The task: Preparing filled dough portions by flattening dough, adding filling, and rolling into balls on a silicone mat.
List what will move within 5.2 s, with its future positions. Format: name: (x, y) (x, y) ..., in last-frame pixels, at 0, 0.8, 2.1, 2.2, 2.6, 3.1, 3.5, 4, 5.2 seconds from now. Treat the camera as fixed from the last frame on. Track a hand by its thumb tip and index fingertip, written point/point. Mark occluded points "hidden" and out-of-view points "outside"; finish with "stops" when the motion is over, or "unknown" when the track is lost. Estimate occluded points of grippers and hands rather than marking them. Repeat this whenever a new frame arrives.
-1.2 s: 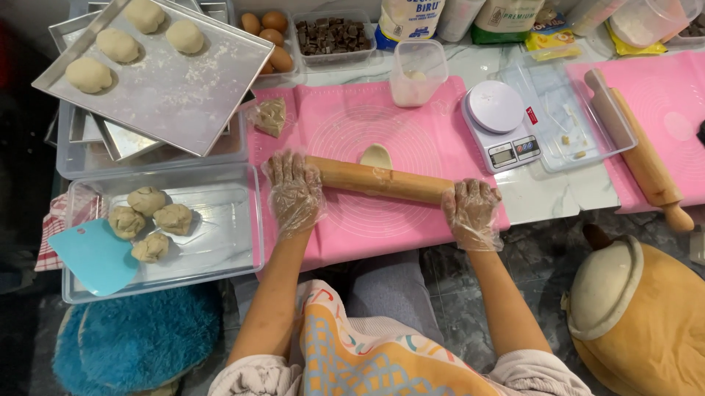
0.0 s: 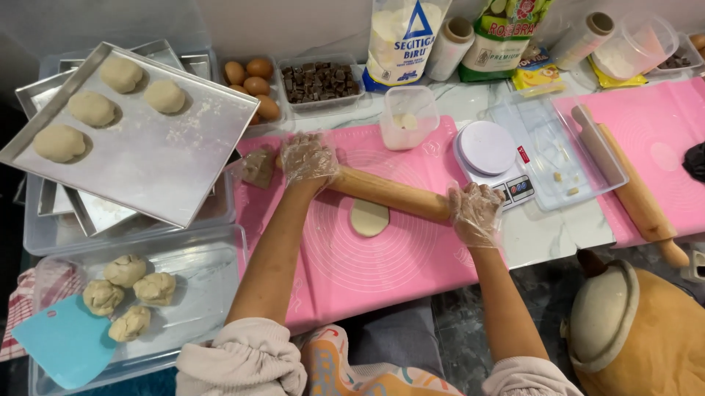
wooden rolling pin: (386, 192) (373, 236) (390, 200) (385, 206) (374, 232) (370, 242) (382, 210) (388, 185) (376, 211)
left hand: (333, 148)/(323, 134) (314, 236)/(305, 205) (339, 159)/(335, 145) (335, 173)/(335, 154) (322, 212)/(317, 189) (314, 239)/(315, 214) (344, 182)/(336, 160) (348, 136)/(339, 112) (332, 192)/(326, 172)
right hand: (449, 191)/(456, 198) (433, 266)/(454, 245) (439, 225)/(459, 206) (435, 234)/(457, 211) (422, 267)/(445, 244) (415, 283)/(440, 258) (428, 224)/(444, 218) (441, 187)/(445, 186) (409, 232)/(435, 202)

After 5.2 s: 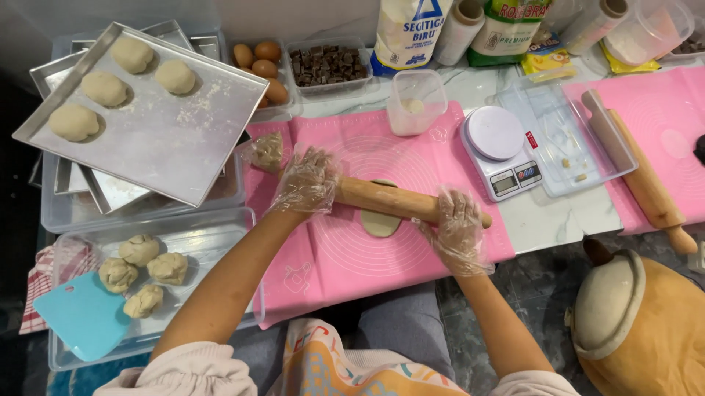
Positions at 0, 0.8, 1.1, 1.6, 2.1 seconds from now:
wooden rolling pin: (382, 198) (396, 143) (415, 141) (445, 124) (395, 173)
flattened oval dough piece: (380, 217) (386, 201) (379, 211) (406, 173) (381, 193)
left hand: (339, 180)/(332, 160) (384, 184)/(376, 167) (387, 186)/(382, 181) (397, 181)/(395, 180) (336, 160)/(333, 143)
right hand: (416, 219)/(442, 189) (427, 192)/(430, 180) (436, 195)/(440, 187) (456, 185)/(467, 184) (433, 208)/(443, 178)

